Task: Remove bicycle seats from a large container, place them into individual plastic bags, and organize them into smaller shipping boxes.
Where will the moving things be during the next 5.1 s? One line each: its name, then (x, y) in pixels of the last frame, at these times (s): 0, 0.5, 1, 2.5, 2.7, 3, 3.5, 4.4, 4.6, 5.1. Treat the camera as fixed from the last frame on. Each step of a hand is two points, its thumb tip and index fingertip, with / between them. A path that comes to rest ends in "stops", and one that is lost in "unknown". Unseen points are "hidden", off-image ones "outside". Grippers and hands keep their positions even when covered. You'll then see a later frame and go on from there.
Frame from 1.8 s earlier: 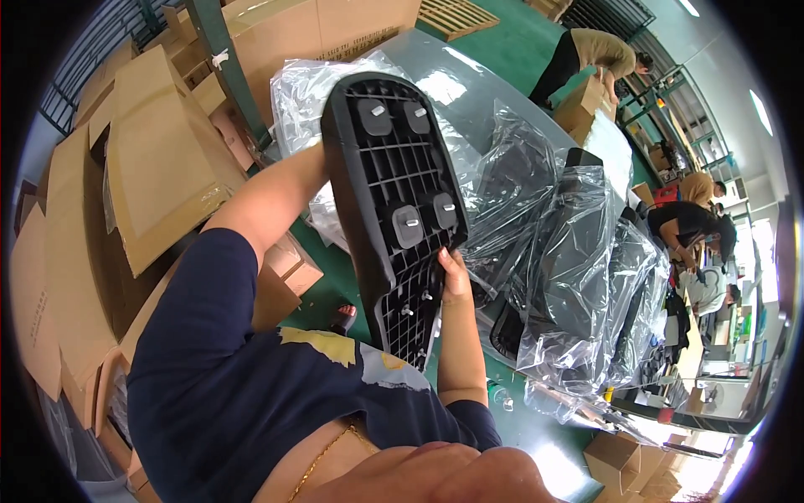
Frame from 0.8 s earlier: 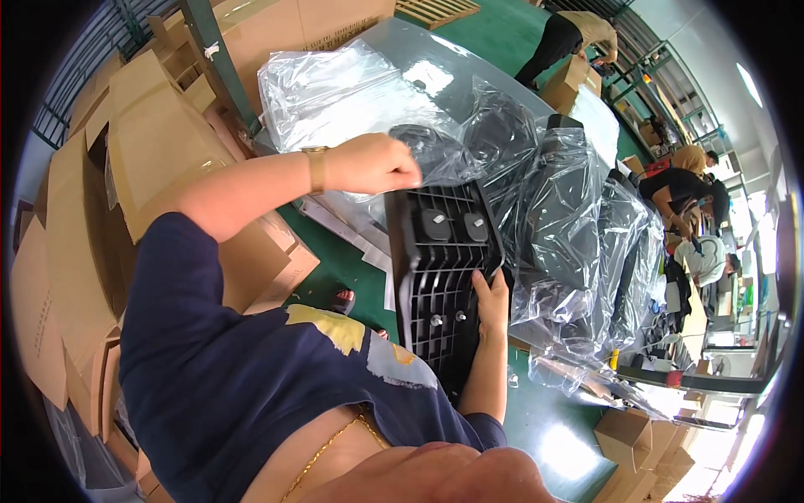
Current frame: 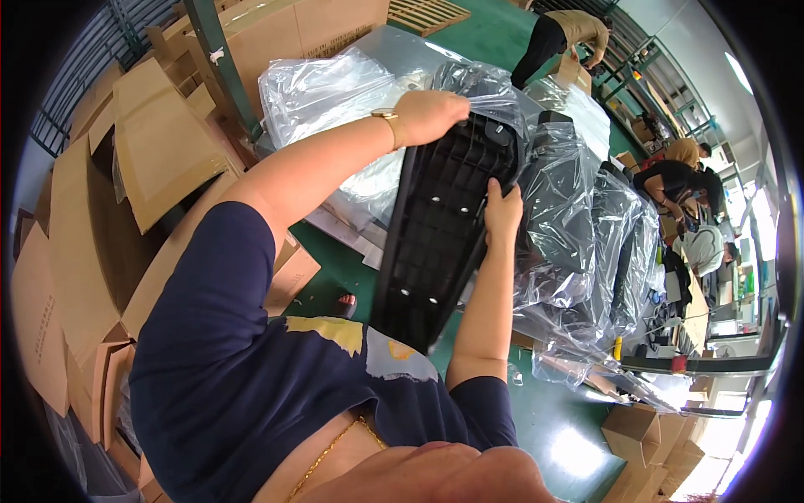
black bicycle seat: (446, 201) (411, 185) (427, 208) (406, 54) (377, 71) (418, 139) (493, 173) (482, 170) stops
clear plastic bag: (484, 107) (427, 85) (449, 126) (431, 46) (389, 77) (429, 136) (492, 167) (481, 165) stops
large open cardboard box: (144, 214) (144, 214) (144, 214) (144, 214) (144, 214) (144, 214) (144, 214) (138, 233) (128, 239) (172, 207)
left hand: (463, 116)/(458, 115) (487, 151)/(475, 142) (494, 176)/(497, 175) outside unknown
right hand: (491, 180)/(506, 178) (403, 303)/(391, 288) (409, 310)/(438, 262) (601, 101)/(561, 69) (502, 184)/(518, 155) (433, 295)/(446, 257) (511, 227)/(498, 222) (281, 221)/(275, 206) (136, 257)/(124, 250) (228, 115)/(218, 102)

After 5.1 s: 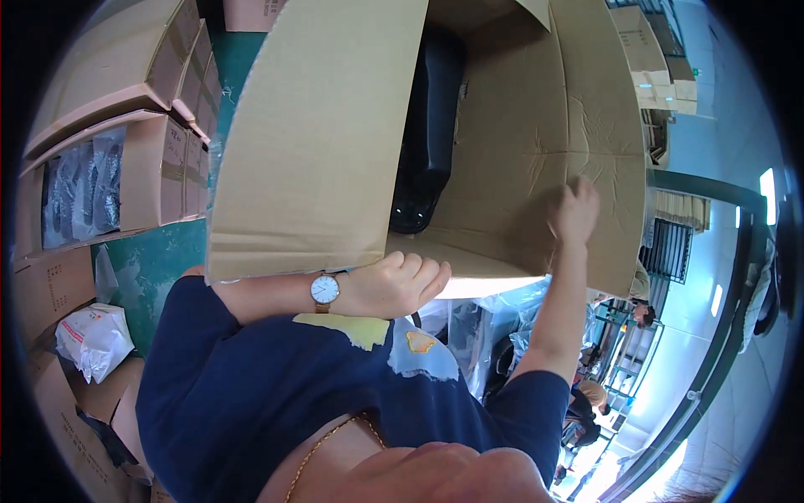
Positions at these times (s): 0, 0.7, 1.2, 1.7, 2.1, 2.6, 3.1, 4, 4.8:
black bicycle seat: (436, 113) (438, 110) (475, 100) (545, 296) (506, 344) (455, 354) (491, 358) (486, 310) (478, 304)
large open cardboard box: (446, 145) (425, 124) (443, 122) (446, 131) (448, 163) (468, 234) stops
left hand: (421, 278)/(439, 263) (412, 278)/(428, 267) (420, 281)/(431, 264) (417, 293)/(441, 262) (426, 281)/(434, 274) (474, 341)/(479, 353) (501, 353)/(497, 361) (436, 343)/(430, 309) (420, 341)/(412, 317)
right hand: (559, 204)/(567, 185) (439, 159)/(432, 171) (497, 101)/(495, 114) (562, 352)/(593, 304) (463, 430)/(487, 426) (392, 435)/(404, 435) (379, 422)/(396, 415) (420, 367)/(413, 354) (528, 283)/(522, 294)

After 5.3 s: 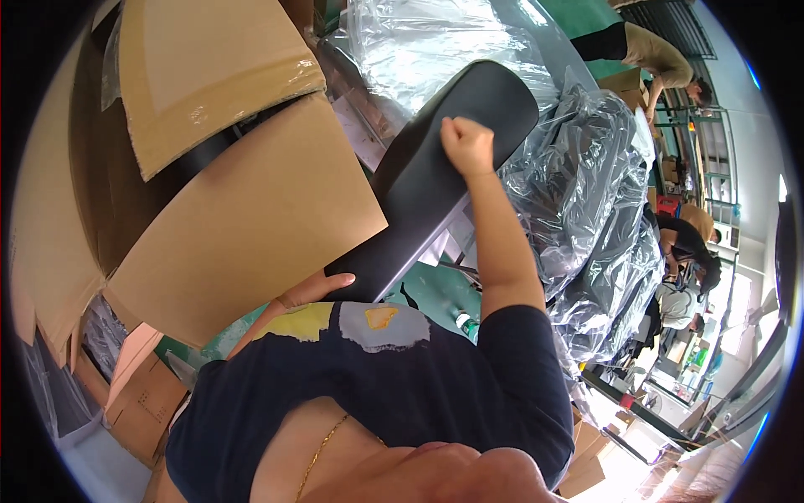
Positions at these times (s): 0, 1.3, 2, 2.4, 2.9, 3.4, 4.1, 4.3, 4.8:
black bicycle seat: (425, 182) (432, 182) (425, 183) (430, 181) (429, 182) (467, 198) (458, 385) (466, 399) (431, 413)
left hand: (348, 281)/(343, 245) (351, 281)/(340, 247) (346, 283)/(341, 240) (352, 281)/(345, 243) (348, 276)/(352, 245) (377, 312)/(372, 252) (456, 433)/(480, 397) (463, 440)/(470, 410) (461, 443)/(423, 438)
right hand: (442, 123)/(452, 139) (458, 124)/(466, 137) (419, 149)/(428, 164) (457, 100)/(466, 119) (457, 217)/(437, 210) (497, 257)/(473, 231) (485, 376)/(465, 364) (494, 389)/(478, 385) (448, 386)/(445, 383)

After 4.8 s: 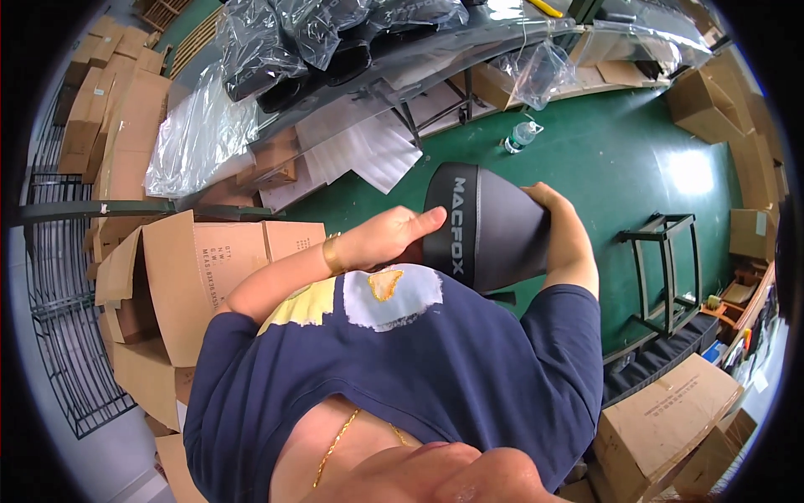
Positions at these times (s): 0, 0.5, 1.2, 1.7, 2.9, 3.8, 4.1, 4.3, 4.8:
black bicycle seat: (490, 229) (471, 224) (403, 212) (395, 184) (314, 56) (262, 65) (280, 67) (280, 70) (182, 134)
clear plastic bag: hidden hidden hidden hidden (247, 111) (242, 119) (240, 116) (238, 114) (173, 132)
left hand: (437, 209)/(420, 258) (425, 169)/(435, 204) (402, 207)/(394, 194) (401, 165)/(386, 134) (256, 98)/(252, 96) (241, 119)/(240, 120) (240, 108)/(229, 108) (220, 105)/(223, 109) (146, 123)/(148, 128)
right hand: (514, 193)/(515, 194) (500, 207)/(496, 221) (452, 201)/(444, 193) (466, 173)/(457, 159) (386, 112)/(400, 80) (332, 89)/(348, 70) (350, 96)/(364, 79) (350, 99)/(364, 82) (283, 124)/(289, 110)

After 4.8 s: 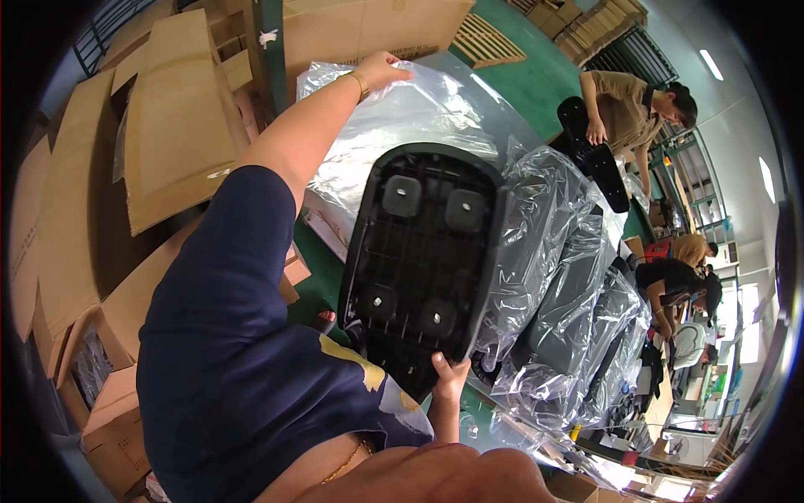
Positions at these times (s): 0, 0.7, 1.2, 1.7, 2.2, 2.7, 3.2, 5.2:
black bicycle seat: (418, 277) (392, 232) (384, 235) (392, 261) (392, 261) (392, 261) (403, 233) (383, 269)
clear plastic bag: (396, 119) (327, 100) (340, 99) (300, 76) (328, 136) (357, 208) (322, 134) (368, 129)
left hand: (411, 72)/(401, 72) outside/(346, 6) (361, 19)/(357, 16) unknown
right hand: (434, 355)/(446, 332) (428, 223)/(435, 222) (390, 252)/(428, 230) (385, 171)/(375, 173) (400, 169)/(396, 178) (430, 178)/(425, 190) (407, 245)/(418, 241) (410, 292)/(410, 294)

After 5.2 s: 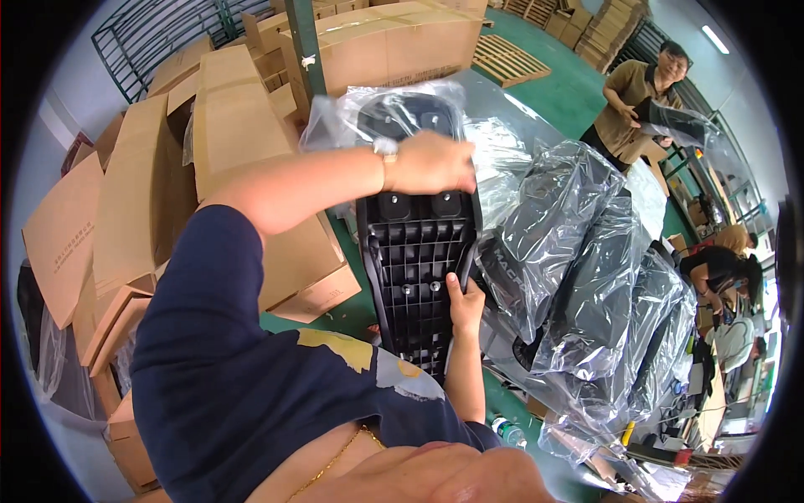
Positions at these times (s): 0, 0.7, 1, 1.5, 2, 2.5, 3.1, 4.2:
black bicycle seat: (418, 239) (424, 225) (434, 229) (429, 214) (447, 212) (539, 230) (660, 320) hidden
clear plastic bag: (396, 119) (440, 133) (456, 149) (447, 137) (464, 136) (545, 234) (665, 309) hidden
large open cardboard box: (220, 189) (220, 189) (220, 189) (220, 189) (220, 189) (220, 189) (220, 189) (172, 221)
left hand: (471, 186)/(463, 175) (454, 194)/(463, 193) (428, 193)/(443, 192) (404, 184)/(418, 179) (405, 184)/(446, 169) (495, 399)/(533, 404) (505, 405)/(513, 402) (231, 262)/(210, 233)
right hand: (449, 275)/(450, 281) (448, 251)/(447, 252) (436, 283)/(439, 272) (412, 332)/(438, 302) (438, 325)/(486, 296) (514, 319)/(525, 299) (647, 370)/(649, 364) (588, 315)/(602, 295)

